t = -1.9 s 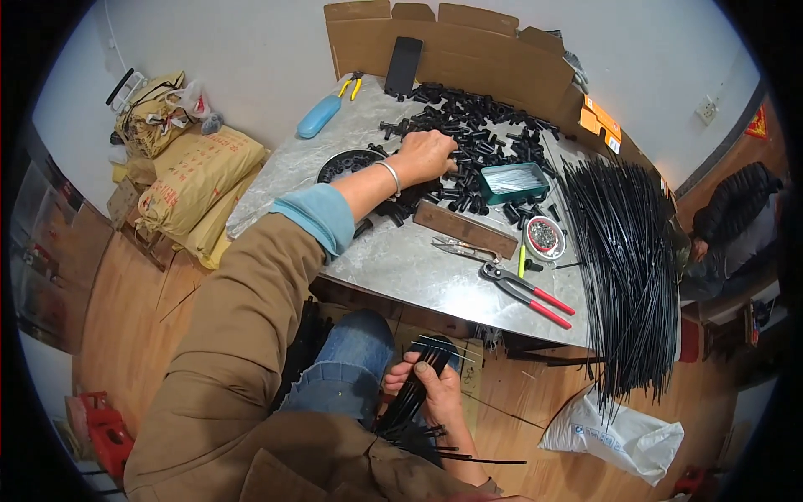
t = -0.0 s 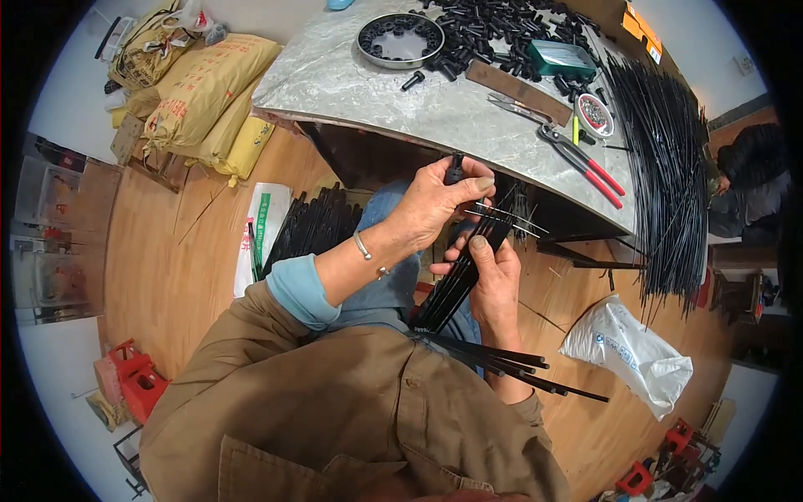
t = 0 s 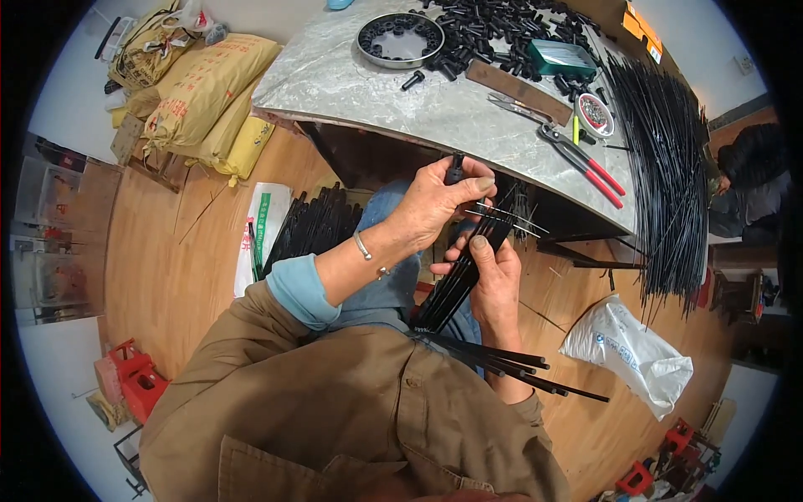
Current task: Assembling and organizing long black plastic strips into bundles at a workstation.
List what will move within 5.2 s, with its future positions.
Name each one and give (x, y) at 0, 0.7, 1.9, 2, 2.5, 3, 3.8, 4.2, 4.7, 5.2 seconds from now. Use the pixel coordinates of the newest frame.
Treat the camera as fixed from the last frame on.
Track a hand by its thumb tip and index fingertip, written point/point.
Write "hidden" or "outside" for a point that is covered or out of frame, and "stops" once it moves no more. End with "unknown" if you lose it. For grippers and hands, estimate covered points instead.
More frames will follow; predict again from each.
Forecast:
black plastic tubular hub: (454, 171) (459, 167) (456, 162) (447, 158) (434, 177) (441, 189) (438, 191) (439, 193) (445, 198) (485, 165)
left hand: (487, 182)/(483, 176) (491, 182)/(489, 175) (489, 180)/(488, 179) (479, 175)/(479, 176) (471, 191)/(461, 193) (474, 205)/(469, 197) (466, 211)/(471, 201) (468, 210)/(476, 202) (475, 218)/(480, 211) (485, 140)/(504, 161)
right hand: (479, 236)/(469, 225) (483, 235)/(471, 232) (475, 232)/(470, 230) (475, 233)/(470, 230) (472, 231)/(467, 226) (470, 230)/(465, 223) (465, 234)/(449, 232) (462, 237)/(446, 237) (461, 232)/(470, 214) (456, 226)/(467, 209)

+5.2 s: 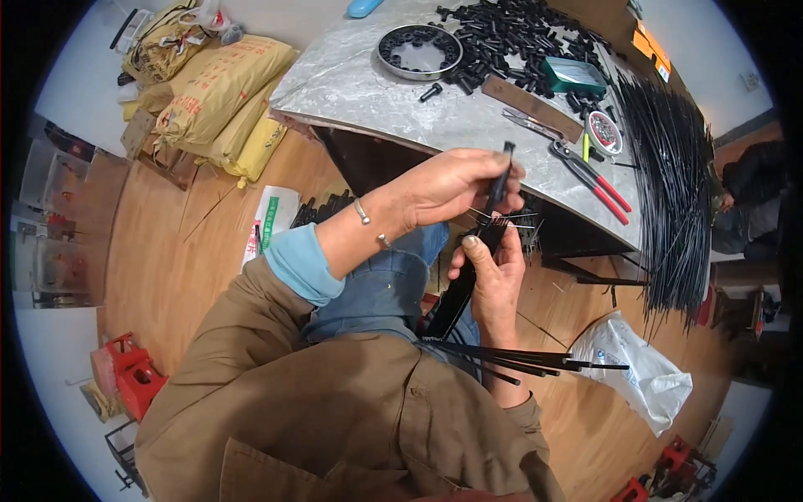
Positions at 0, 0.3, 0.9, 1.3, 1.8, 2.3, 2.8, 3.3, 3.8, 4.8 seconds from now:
left hand: (502, 154)/(518, 176) (510, 174)/(518, 182) (525, 193)/(520, 185) (526, 194)/(527, 184) (519, 174)/(530, 188) (523, 180)/(528, 191) (517, 179)/(524, 189) (519, 174)/(525, 184) (523, 179)/(523, 186) (519, 181)/(519, 190)
right hand: (470, 237)/(480, 221) (474, 239)/(478, 231) (481, 240)/(482, 233) stops

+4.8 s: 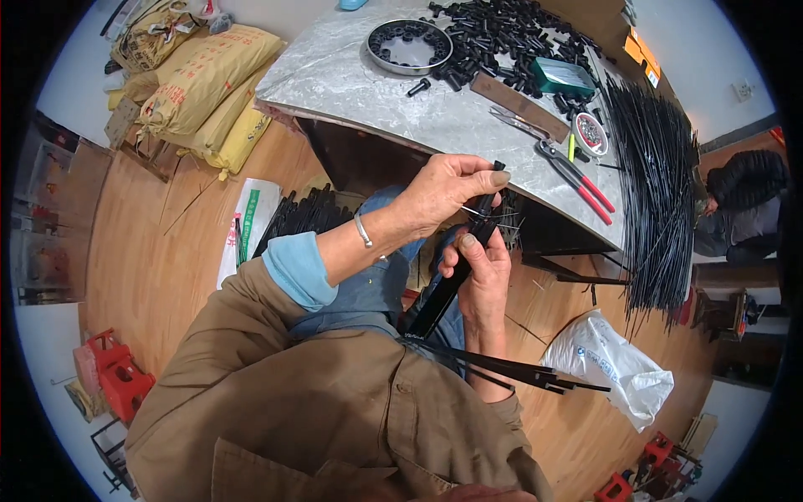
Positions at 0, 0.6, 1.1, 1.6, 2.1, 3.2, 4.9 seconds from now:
bundle of long black strips threaded with wire: (447, 286) (450, 285) (453, 284) (451, 294) (449, 291) (455, 294) (462, 258)
black plastic tubular hub: (489, 188) (489, 190) (488, 193) (490, 207) (487, 198) (490, 205) (509, 177)
left hand: (505, 178)/(504, 187) (477, 225)/(478, 207) (474, 231)/(484, 206) (470, 242)/(483, 224) (467, 232)/(479, 214) (467, 243)/(485, 222) (500, 208)/(502, 189)
right hand: (467, 234)/(466, 227) (465, 235)/(464, 224) (463, 245)/(461, 239) (474, 260)/(446, 245) (459, 250)/(455, 244) (476, 254)/(459, 225) (482, 220)/(480, 232)

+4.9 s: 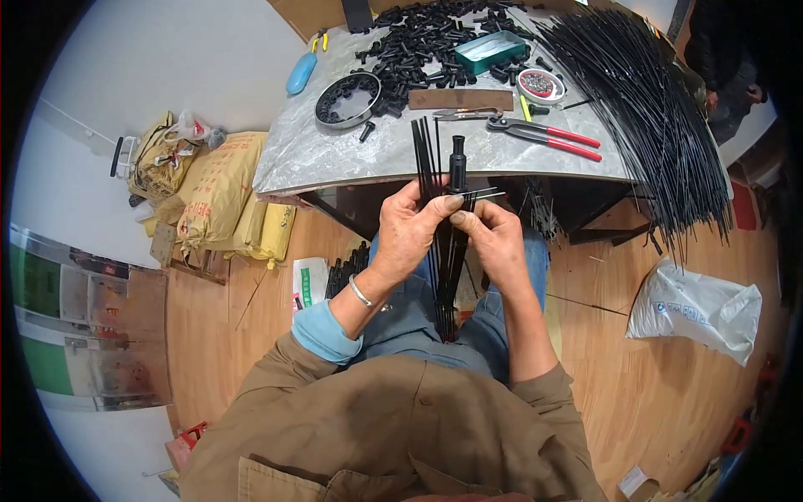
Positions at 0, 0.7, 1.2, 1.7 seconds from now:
left hand: (455, 198)/(455, 181) (434, 207)/(440, 186) stops
right hand: (455, 216)/(461, 228) (452, 216)/(458, 227) (446, 219)/(454, 231) (441, 223)/(442, 235)

